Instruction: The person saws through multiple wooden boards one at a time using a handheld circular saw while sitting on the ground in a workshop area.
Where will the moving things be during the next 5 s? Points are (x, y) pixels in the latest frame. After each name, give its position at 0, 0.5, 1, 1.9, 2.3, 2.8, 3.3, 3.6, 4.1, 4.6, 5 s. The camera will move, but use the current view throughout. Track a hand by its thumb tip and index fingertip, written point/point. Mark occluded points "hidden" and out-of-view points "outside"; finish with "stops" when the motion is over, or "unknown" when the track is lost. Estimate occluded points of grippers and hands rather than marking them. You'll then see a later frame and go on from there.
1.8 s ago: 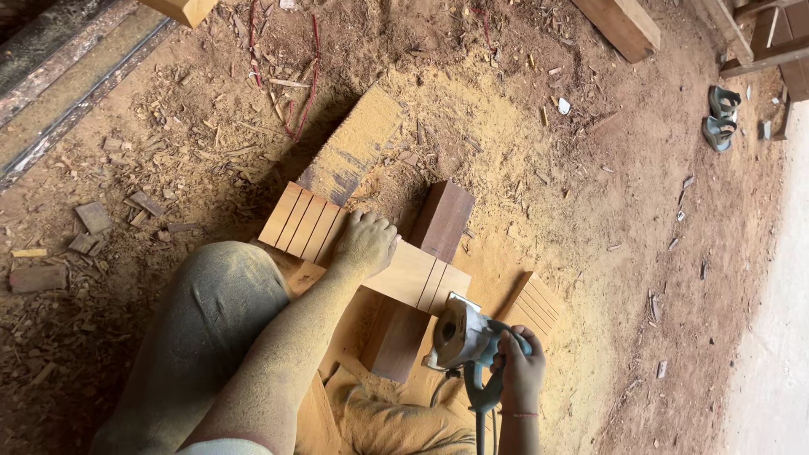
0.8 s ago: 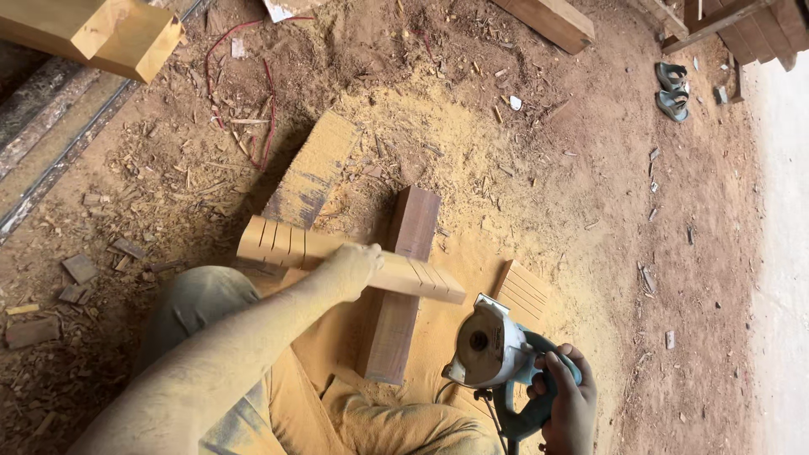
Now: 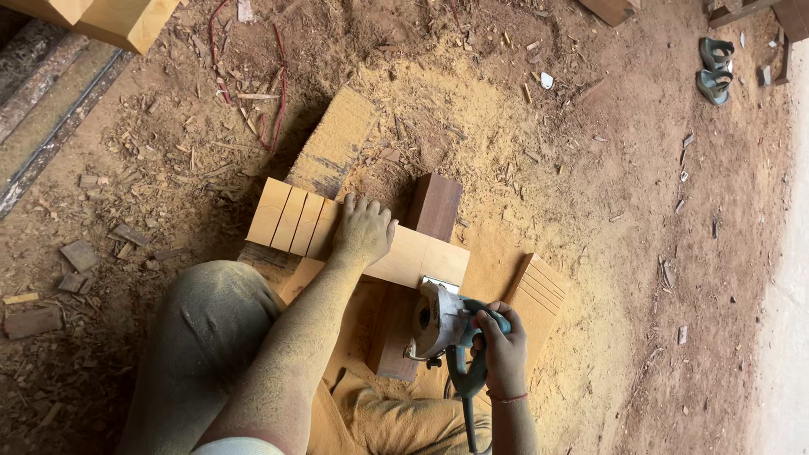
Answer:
teal and silver circular saw: (446, 324) (444, 312) (448, 301) (457, 262) (471, 222) (456, 317) (479, 233) (479, 272) (477, 269) (484, 298) (477, 297)
right hand: (483, 312)/(487, 308) (479, 303)/(484, 297) (484, 290)/(489, 285) (497, 245)/(502, 241) (508, 201)/(513, 197) (495, 305)/(502, 300) (516, 213)/(523, 207) (519, 259)/(525, 255) (514, 255)/(520, 251) (525, 284)/(532, 277) (514, 287)/(521, 282)

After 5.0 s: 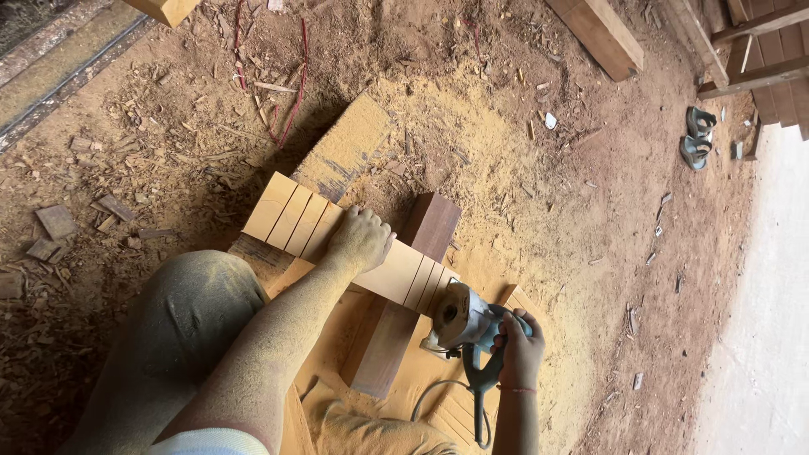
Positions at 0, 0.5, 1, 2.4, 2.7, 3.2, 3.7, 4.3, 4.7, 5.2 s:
teal and silver circular saw: (470, 321) (481, 292) (482, 286) (412, 314) (425, 310) (412, 305) (398, 331) (402, 332) (410, 339) (412, 359)
yellowish grooved wooden board: (353, 248) (352, 247) (349, 246) (356, 186) outside outside stops
reddish-brown wooden board: hidden hidden hidden outside outside outside outside outside outside (374, 187)
left hand: (394, 235)/(376, 235) (394, 236)/(375, 236) (394, 235)/(374, 235) (306, 233)/(338, 145) (167, 68)/outside outside outside outside outside (302, 237)/(349, 138)
right hand: (508, 316)/(514, 311) (522, 278)/(526, 273) (521, 273)/(525, 268) (413, 290)/(422, 285) (413, 286)/(421, 282) (430, 286)/(439, 284) (448, 317)/(456, 318) (431, 323)/(438, 325) (427, 333)/(436, 333) (424, 344)/(429, 334)

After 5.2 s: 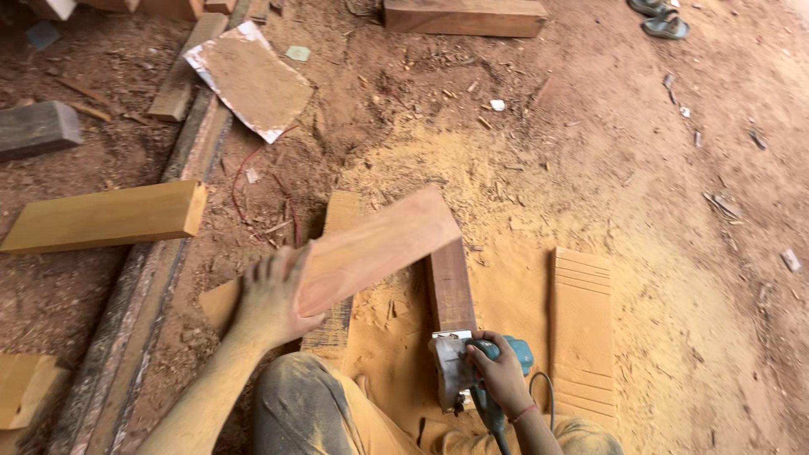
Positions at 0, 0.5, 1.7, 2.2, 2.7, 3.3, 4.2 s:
teal and silver circular saw: (468, 367) (468, 371) (486, 340) (480, 336) (481, 332) (478, 323) (474, 295)
reddish-brown wooden board: (339, 262) (391, 301) (387, 302) (385, 303) stops
left hand: (319, 323)/(304, 242) (373, 338)/(378, 274) (409, 278)/(397, 281) stops
right hand: (469, 348)/(472, 338) (467, 354)/(473, 342) (508, 320)/(509, 316) (503, 315)/(505, 310) (504, 311)/(506, 307) (503, 300)/(505, 297) (497, 269)/(499, 265)

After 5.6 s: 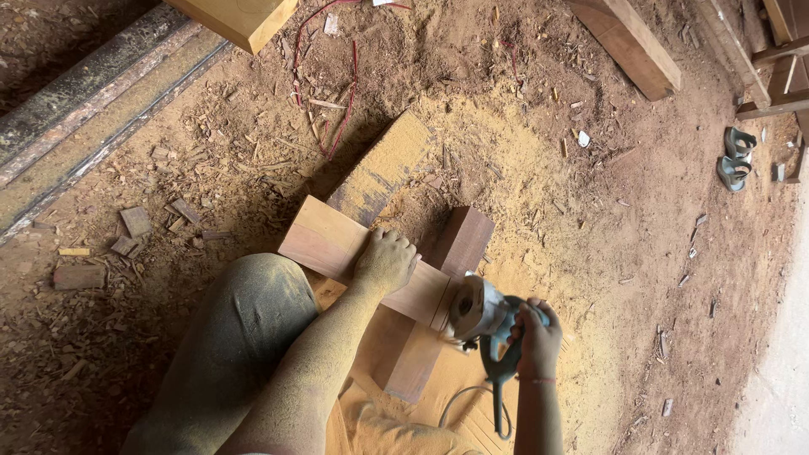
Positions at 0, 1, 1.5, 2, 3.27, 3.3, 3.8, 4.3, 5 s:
teal and silver circular saw: (484, 313) (505, 293) (485, 359) (523, 287) (474, 367) (472, 367) (455, 345) (457, 335) (467, 314)
right hand: (522, 307)/(527, 301) (543, 281)/(548, 277) (525, 355)/(528, 351) (564, 284)/(569, 281) (517, 370)/(520, 365) (512, 367)/(516, 362) (491, 345)/(495, 341) (496, 334)/(501, 330) (508, 310)/(513, 307)

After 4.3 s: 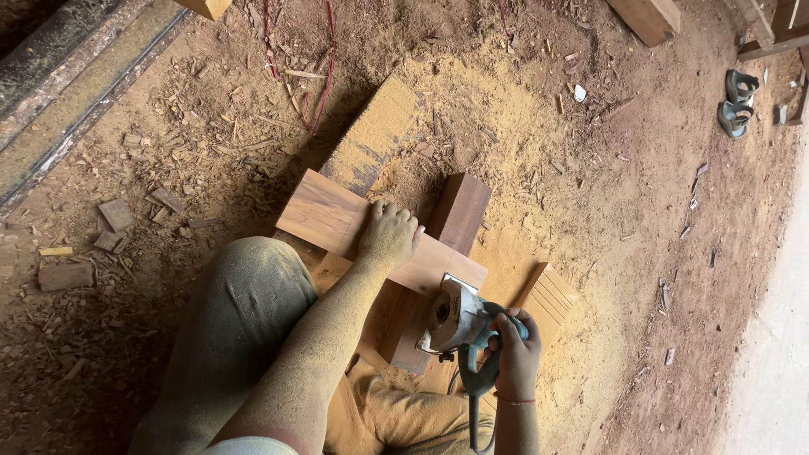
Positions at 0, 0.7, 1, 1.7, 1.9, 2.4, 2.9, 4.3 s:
teal and silver circular saw: (463, 318) (472, 296) (476, 286) (496, 248) (476, 319) (487, 278) (482, 327) (505, 283)
right hand: (503, 316)/(507, 311) (514, 292)/(519, 288) (520, 281)/(524, 277) (540, 246)/(546, 241) (521, 312)/(527, 308) (528, 267)/(534, 265) (524, 318)/(528, 315) (545, 274)/(550, 269)

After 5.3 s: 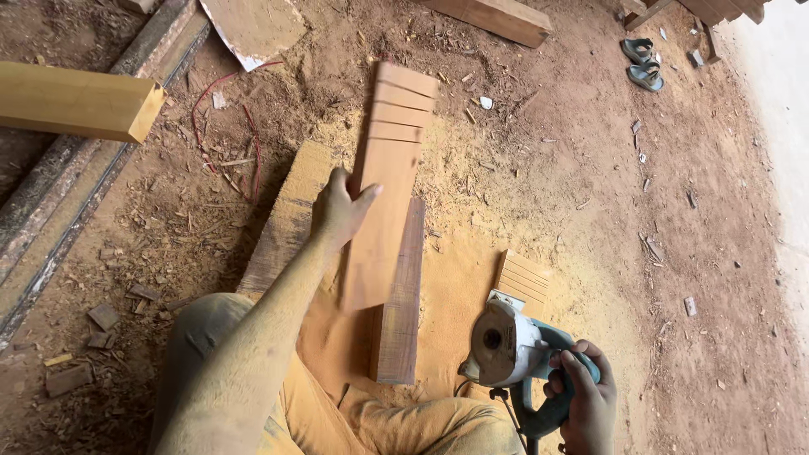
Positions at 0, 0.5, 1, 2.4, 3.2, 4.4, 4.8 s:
teal and silver circular saw: (514, 349) (473, 343) (437, 329) (433, 311) (435, 287) (445, 302) (450, 240)
reddish-brown wooden board: (386, 187) (344, 267) (348, 269) (350, 264) stops
left hand: (378, 195)/(356, 195) (344, 278)/(336, 280) (338, 244)/(330, 237) (370, 246)/(358, 246) (369, 246)/(359, 245) (365, 247)/(356, 245) (362, 245)/(355, 244)
right hand: (568, 356)/(574, 349) (516, 341)/(520, 336) (466, 313)/(469, 309) (464, 296)/(467, 293) (466, 269)/(470, 266) (475, 286)/(478, 283) (477, 221)/(481, 215)

